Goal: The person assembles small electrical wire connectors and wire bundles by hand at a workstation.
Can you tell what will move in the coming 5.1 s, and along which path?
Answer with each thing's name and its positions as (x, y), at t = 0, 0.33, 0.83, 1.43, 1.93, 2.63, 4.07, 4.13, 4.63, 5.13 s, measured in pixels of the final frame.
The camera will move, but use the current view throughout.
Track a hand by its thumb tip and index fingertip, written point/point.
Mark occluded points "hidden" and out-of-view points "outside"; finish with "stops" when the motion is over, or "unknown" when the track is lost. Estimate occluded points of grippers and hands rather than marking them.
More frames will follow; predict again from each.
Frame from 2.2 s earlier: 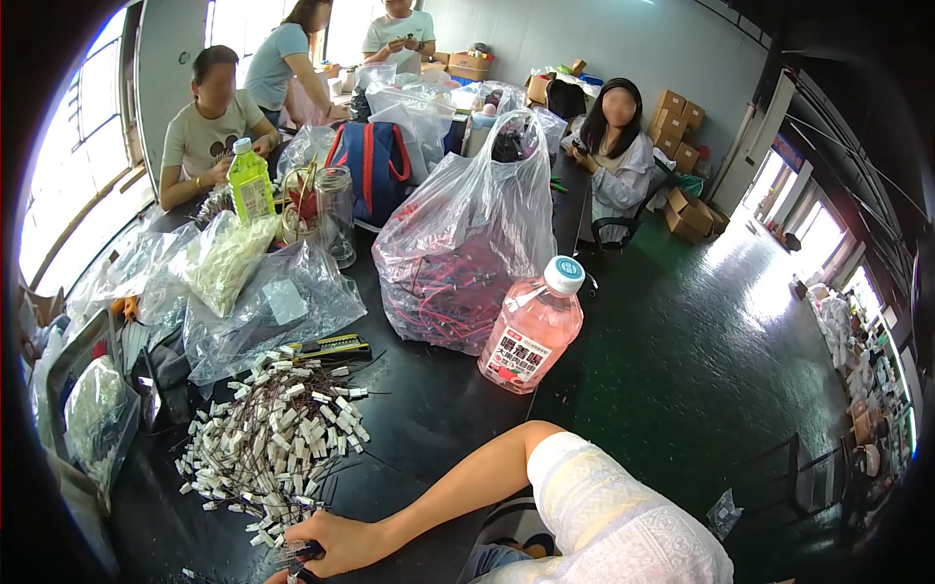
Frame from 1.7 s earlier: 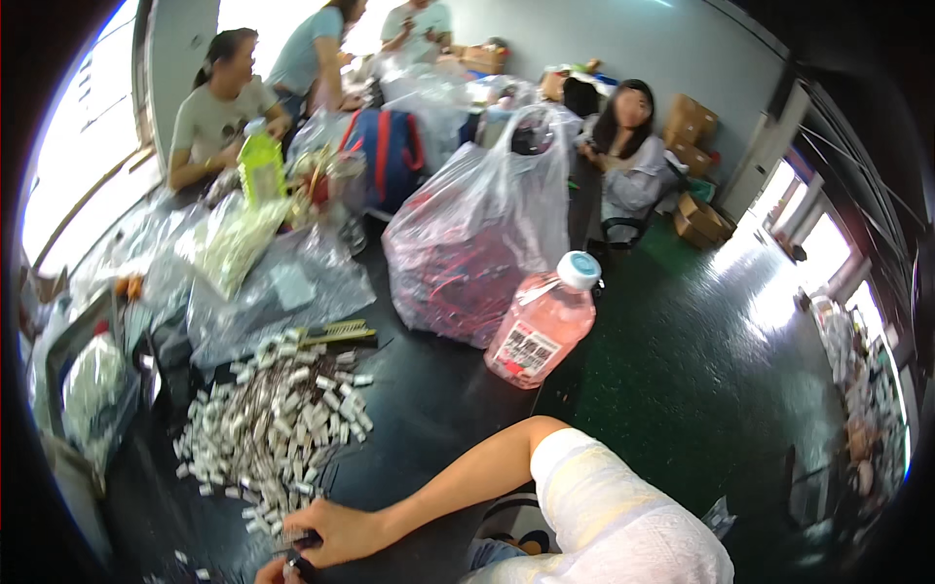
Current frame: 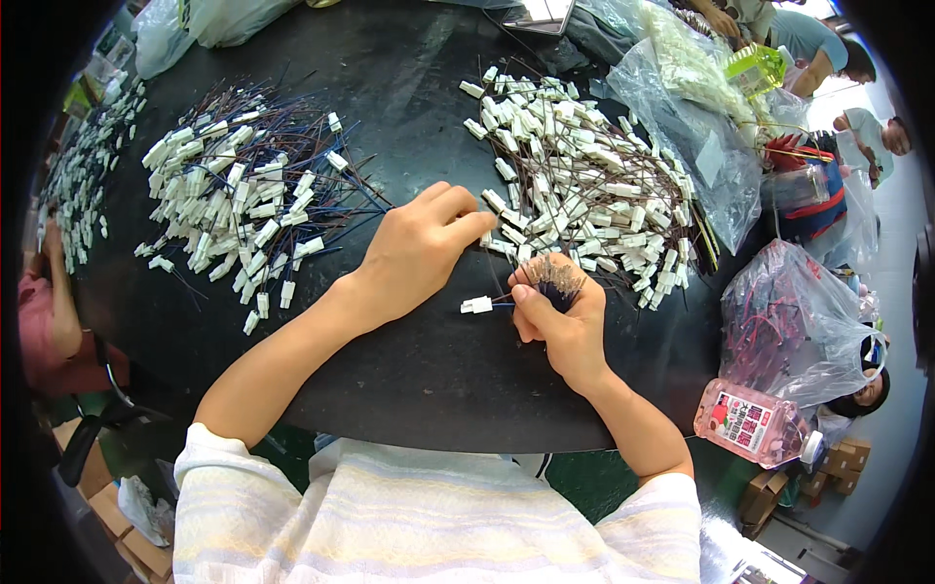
bundle of blue wires: (555, 286) (554, 287) (555, 292) (546, 283) (554, 285) (538, 284) (549, 285) (548, 285) (540, 293) (535, 305)
white connector with brown wire: (501, 248) (478, 259) (470, 266) (476, 289) (480, 276) (467, 289) hidden hidden hidden hidden
white connector with brown wire: hidden (467, 225) (467, 225) (467, 225) (474, 257) (491, 261) hidden hidden hidden hidden
white connector with brown wire: hidden (506, 242) (506, 242) (506, 242) (506, 242) (506, 242) (482, 252) (482, 251) (498, 285) hidden
left hand: (468, 232)/(487, 220) (456, 261)/(465, 243) (461, 270)/(465, 255) (449, 261)/(454, 245) (459, 260)/(465, 248) (478, 240)/(489, 218) (456, 234)/(457, 247) (454, 232)/(457, 245) (476, 276)/(473, 283) (488, 301)/(504, 281)
right hand: (518, 287)/(521, 291) (515, 296)/(524, 301) (515, 307)/(521, 306) (517, 290)/(518, 277) (515, 285)/(521, 290) (509, 298)/(512, 291) (510, 287)/(514, 292) (509, 287)/(515, 294) (507, 293)/(509, 294) (498, 314)/(498, 312)

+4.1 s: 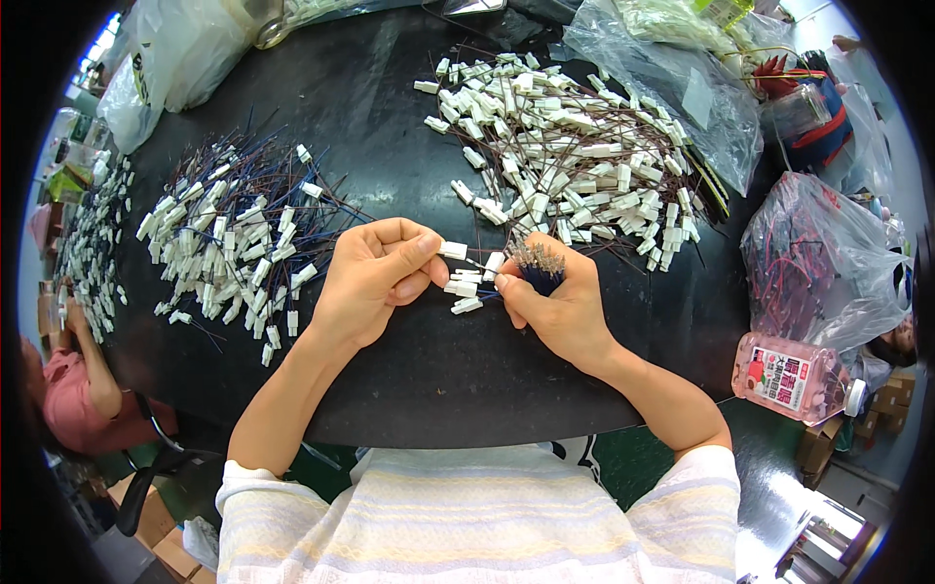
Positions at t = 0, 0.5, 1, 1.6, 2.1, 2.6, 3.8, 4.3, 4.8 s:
bundle of blue wires: (541, 267) (535, 277) (531, 291) (536, 287) (544, 276) (542, 277) (549, 274) (537, 280) (536, 274)
white connector with brown wire: (453, 250) (480, 280) hidden hidden hidden hidden hidden hidden hidden
white connector with brown wire: hidden hidden hidden (500, 269) (462, 263) (466, 274) hidden hidden hidden
white connector with brown wire: hidden hidden (487, 233) (487, 233) (487, 233) (487, 233) (468, 240) (462, 271) (472, 275)
left hand: (430, 235)/(439, 246) (463, 274)/(465, 279) (484, 294)/(497, 272) (485, 279)/(483, 266) (446, 269)/(447, 261) (449, 277)/(452, 271) (456, 247)/(459, 235) (446, 280)/(450, 265) (463, 232)/(474, 211)
right hand: (500, 277)/(508, 284) (500, 284)/(503, 284) (494, 307)/(494, 304) (527, 310)/(517, 300) (508, 289)/(514, 295) (499, 293)/(512, 296) (513, 287)/(523, 293) (505, 290)/(515, 296) (506, 293)/(510, 293)

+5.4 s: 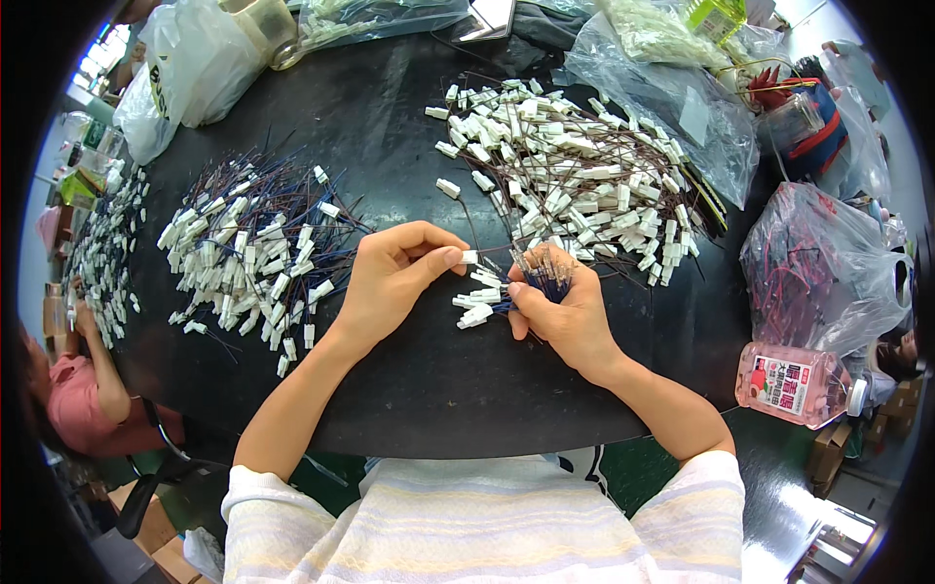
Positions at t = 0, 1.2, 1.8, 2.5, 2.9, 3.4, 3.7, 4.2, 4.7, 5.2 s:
bundle of blue wires: (545, 277) (510, 255) (509, 272) (542, 286) (538, 283) (539, 282) (536, 286) (532, 285) (545, 278) (537, 285)
white connector with brown wire: (449, 188) (449, 188) (449, 188) (449, 188) (421, 147) (464, 268) (475, 289) hidden hidden hidden
white connector with brown wire: hidden hidden hidden hidden hidden hidden hidden hidden (466, 227) (466, 274)
left hand: (459, 250)/(462, 248) (443, 267)/(447, 258) (429, 268)/(431, 265) (466, 272)/(469, 265) (397, 150)/(411, 121) (441, 270)/(444, 258) (444, 286)/(456, 274) (461, 298)/(468, 281) (453, 233)/(451, 226) (455, 272)/(461, 266)
right hand: (515, 289)/(518, 284) (484, 276)/(487, 269) (483, 287)/(481, 279) (504, 298)/(503, 296) (505, 293)/(501, 293) (504, 289)/(507, 292) (501, 297)/(503, 297) (503, 296)/(504, 296) (515, 289)/(520, 287) (505, 301)/(511, 307)

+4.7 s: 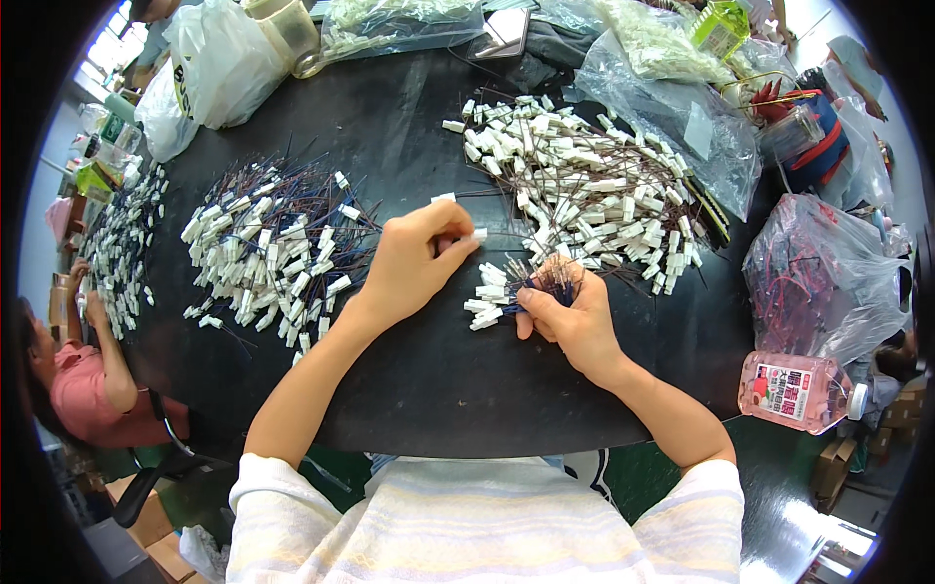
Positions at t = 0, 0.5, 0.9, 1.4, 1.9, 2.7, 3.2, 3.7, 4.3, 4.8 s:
white connector with brown wire: (478, 235) (478, 279) (481, 283) (481, 282) (493, 300) hidden hidden hidden hidden hidden
white connector with brown wire: (443, 200) (443, 200) (443, 200) (443, 200) (443, 200) (475, 275) (487, 288) hidden hidden hidden
white connector with brown wire: hidden hidden hidden hidden hidden hidden hidden hidden (469, 247) (467, 272)
left hand: (465, 241)/(464, 234) (467, 276)/(473, 272) (469, 283)/(475, 275) (470, 285)/(474, 277) (479, 299)/(481, 295) (467, 279)/(473, 269) (471, 296)/(478, 283) (470, 266)/(476, 256) (459, 254)/(460, 244) (458, 278)/(456, 266)
right hand: (524, 294)/(528, 293) (514, 306)/(520, 311) (520, 299)/(521, 307) (518, 306)/(521, 319) (509, 310)/(516, 313) (513, 302)/(519, 312) (518, 299)/(521, 305) (513, 308)/(517, 311) (518, 296)/(524, 304) (510, 306)/(517, 310)

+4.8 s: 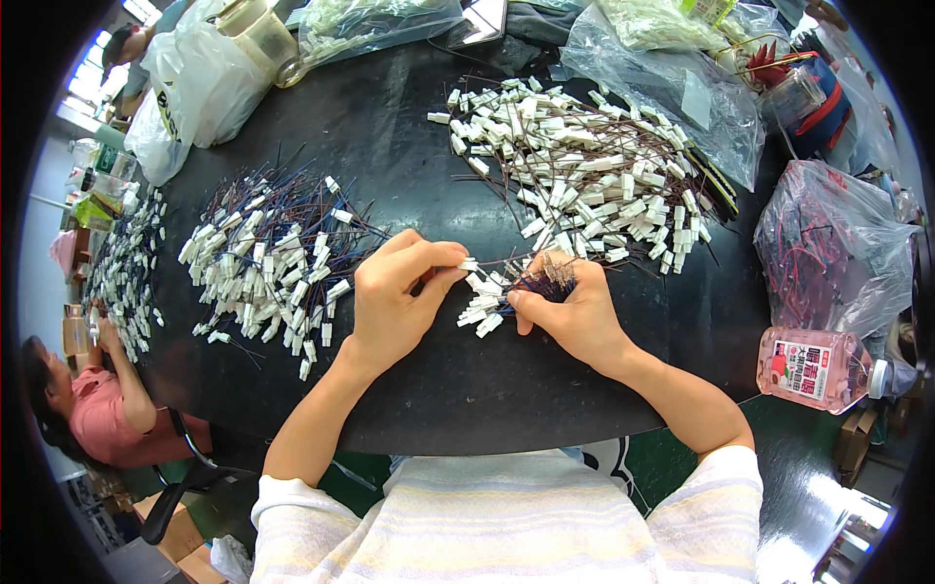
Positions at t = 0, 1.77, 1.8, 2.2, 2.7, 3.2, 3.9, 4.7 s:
white connector with brown wire: hidden (473, 247) (473, 249) (479, 266) (483, 276) hidden hidden hidden
white connector with brown wire: hidden (497, 197) (497, 197) (497, 197) (497, 197) (497, 197) (483, 214) (488, 282)
left hand: (458, 271)/(455, 259) (462, 257)/(461, 243) (464, 260)/(462, 246) (471, 274)/(475, 259) (474, 279)/(480, 269) (468, 292)/(488, 283) (472, 216)/(477, 203) (468, 281)/(475, 270)

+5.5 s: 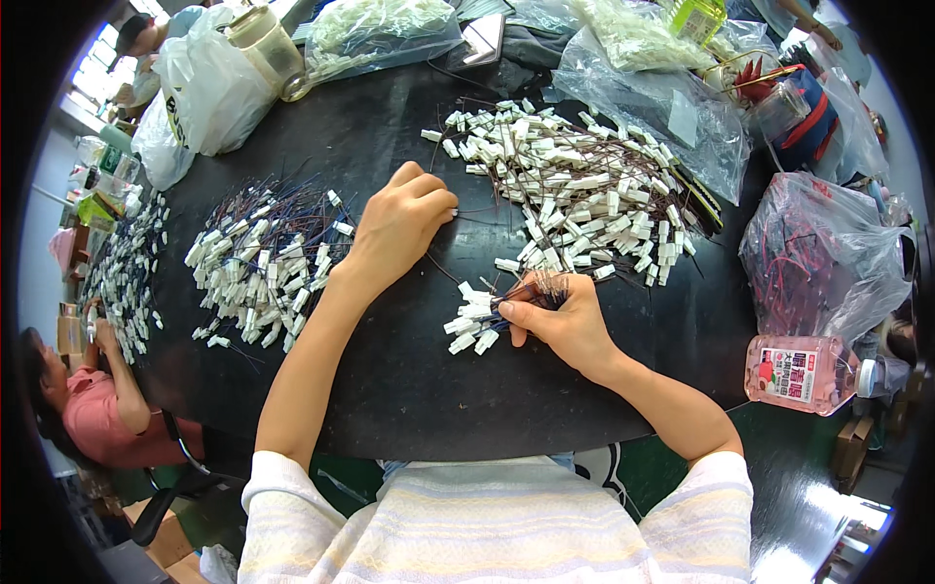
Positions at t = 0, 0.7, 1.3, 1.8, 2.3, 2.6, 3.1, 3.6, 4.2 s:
bundle of blue wires: (544, 293) (540, 293) (536, 293) (548, 281) (575, 265) (551, 269) (536, 265) (611, 251) (606, 279)
white connector with brown wire: (451, 212) (475, 281) hidden hidden hidden hidden hidden hidden hidden
left hand: (447, 210)/(454, 200) (462, 284)/(473, 268) (475, 307)/(489, 280) (503, 313)/(525, 266) (255, 208)/(257, 171) (418, 242)/(438, 223) (490, 282)/(488, 270) (545, 227)/(573, 238) (482, 284)/(474, 270)
right hand: (506, 309)/(510, 317) (503, 307)/(509, 317) (503, 310)/(507, 315) (516, 286)/(508, 280) (552, 275)/(539, 280) (531, 280)/(514, 298) (514, 284)/(519, 268) (610, 204)/(571, 250) (582, 262)/(567, 272)

